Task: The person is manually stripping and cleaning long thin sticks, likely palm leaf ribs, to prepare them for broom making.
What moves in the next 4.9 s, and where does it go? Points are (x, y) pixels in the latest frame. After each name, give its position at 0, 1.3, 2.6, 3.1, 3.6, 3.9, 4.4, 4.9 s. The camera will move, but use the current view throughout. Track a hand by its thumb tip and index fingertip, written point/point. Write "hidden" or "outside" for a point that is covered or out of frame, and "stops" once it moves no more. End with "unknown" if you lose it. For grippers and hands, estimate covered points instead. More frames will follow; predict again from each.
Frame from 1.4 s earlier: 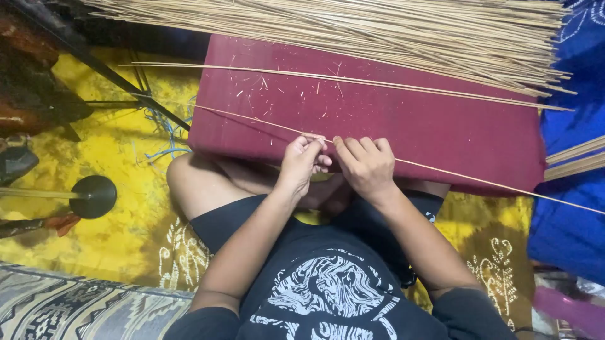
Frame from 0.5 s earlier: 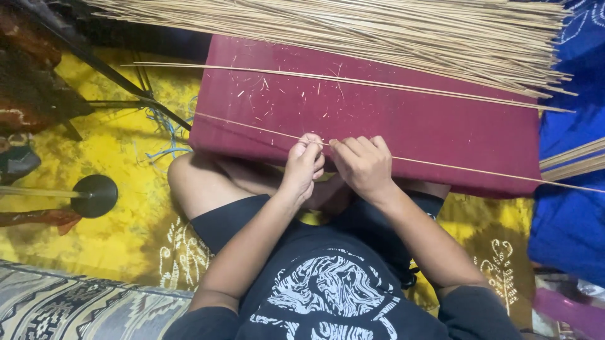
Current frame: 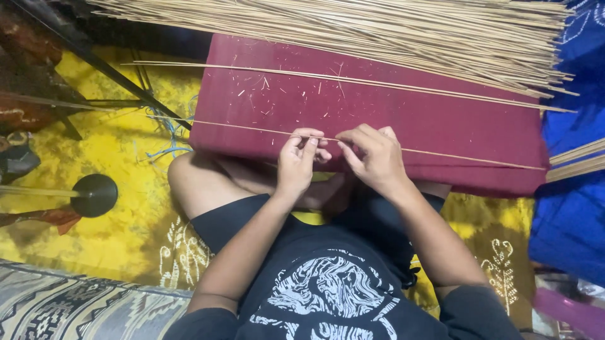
long thin palm leaf rib: (288, 133) (302, 135) (290, 130) (294, 128) (302, 133) (319, 138) (293, 132) (284, 114)
left hand: (313, 138)/(320, 134) (325, 144)/(327, 139) (321, 144)/(323, 140) (320, 139)/(322, 136) (320, 142)/(323, 140) (317, 142)/(318, 140) (318, 141)/(315, 141) (279, 125)/(278, 124)
right hand: (339, 145)/(337, 140) (335, 140)/(335, 143) (334, 142)/(333, 143) (335, 140)/(333, 141) (334, 141)/(334, 142) (329, 138)/(331, 142) (331, 143)/(333, 143) (345, 135)/(345, 134)

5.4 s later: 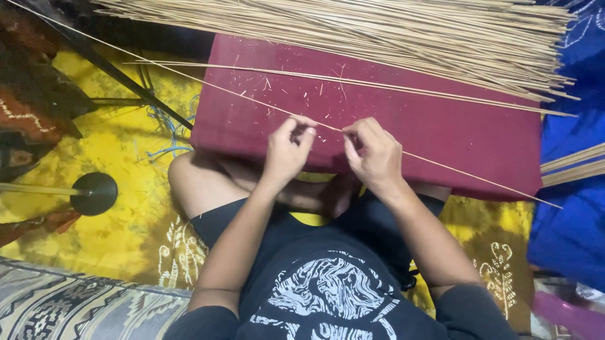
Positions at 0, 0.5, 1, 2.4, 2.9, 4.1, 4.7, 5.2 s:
long thin palm leaf rib: (288, 112) (295, 112) (299, 114) (295, 120) (297, 123) (291, 122) (285, 114) (286, 117)
left hand: (310, 133)/(314, 129) (330, 130)/(332, 128) (329, 131)/(328, 129) (329, 138)/(330, 132) (329, 139)/(333, 133) (323, 138)/(327, 131) (290, 125)/(308, 132) (319, 128)/(327, 124)

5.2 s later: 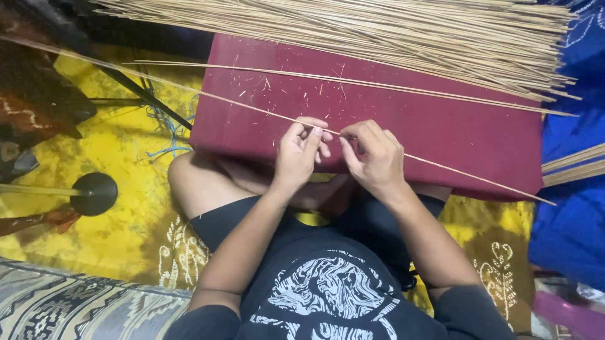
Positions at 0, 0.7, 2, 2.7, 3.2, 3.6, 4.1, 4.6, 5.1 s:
long thin palm leaf rib: (285, 117) (287, 115) (296, 118) (301, 122) (294, 123) (292, 117) (284, 106) (281, 120) (281, 121)
left hand: (318, 128)/(326, 124) (333, 139)/(336, 135) (330, 136)/(332, 132) (328, 136)/(329, 133) (326, 140)/(326, 135) (324, 139)/(324, 134) (294, 128)/(299, 115) (307, 127)/(313, 125) (308, 129)/(315, 127)

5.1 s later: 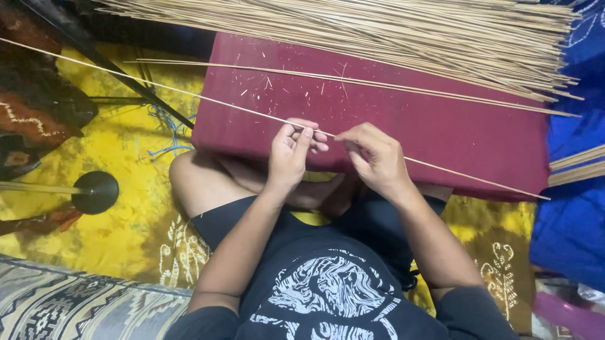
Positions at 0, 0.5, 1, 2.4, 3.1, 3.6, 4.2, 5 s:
long thin palm leaf rib: (282, 120) (285, 121) (284, 114) (292, 117) (289, 120) (285, 115) (286, 116) (306, 126)
left hand: (309, 128)/(316, 126) (331, 141)/(332, 135) (333, 138)/(333, 135) (329, 138)/(331, 136) (328, 140)/(327, 136) (326, 141)/(326, 137) (327, 137)/(327, 134) (328, 137)/(328, 131)
right hand: (349, 144)/(336, 140) (342, 140)/(335, 136) (342, 138)/(337, 136) (341, 138)/(335, 135) (336, 141)/(332, 139) (336, 141)/(332, 136) (338, 139)/(334, 136) (341, 136)/(335, 132)

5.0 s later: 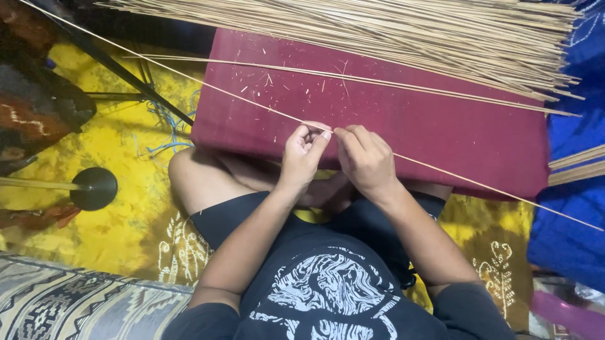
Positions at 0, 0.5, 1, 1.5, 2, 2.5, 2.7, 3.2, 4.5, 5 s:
long thin palm leaf rib: (307, 124) (309, 124) (307, 123) (309, 127) (291, 123) (280, 117) (275, 112) (282, 108) stops
left hand: (329, 135)/(330, 129) (328, 133)/(329, 132) (327, 134)/(326, 133) (325, 136)/(321, 133) (325, 140)/(322, 135) (323, 140)/(322, 135) (320, 139)/(319, 135) (308, 129)/(310, 103) (331, 115)/(340, 115) (322, 112)/(334, 113)
right hand: (342, 134)/(337, 130) (341, 135)/(338, 131) (342, 137)/(337, 133) (335, 136)/(333, 136) (335, 141)/(333, 141) (335, 141)/(331, 141) (338, 141)/(333, 141) (353, 136)/(348, 133) (357, 124)/(363, 122) (364, 125)/(366, 117)

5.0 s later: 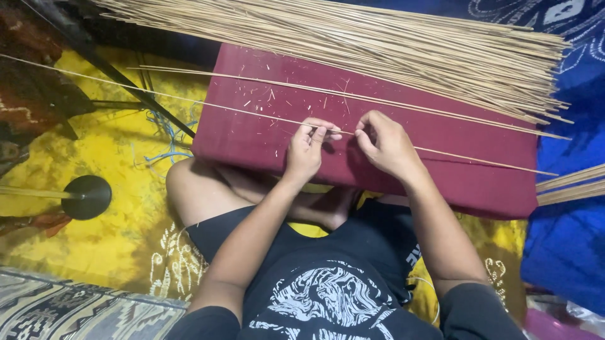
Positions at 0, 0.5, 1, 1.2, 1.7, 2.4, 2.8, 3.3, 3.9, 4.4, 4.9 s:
long thin palm leaf rib: (284, 120) (283, 119) (276, 129) (276, 127) (290, 133) (281, 129) (290, 128) (296, 132) (305, 138) (307, 140) (287, 133)
left hand: (319, 125)/(332, 126) (331, 146)/(333, 140) (327, 148)/(326, 143) (325, 147)/(325, 143) (323, 150)/(322, 146) (320, 151)/(318, 146) (325, 147)/(322, 145) (322, 146)/(322, 146) stops
right hand: (360, 139)/(362, 131) (354, 144)/(349, 143) (341, 149)/(337, 152) (339, 149)/(336, 151) (336, 151)/(332, 153) (333, 154)/(331, 154) (336, 148)/(332, 148) (334, 147)/(332, 146) (328, 147)/(331, 149) (329, 148)/(329, 148) (330, 152)/(328, 154)

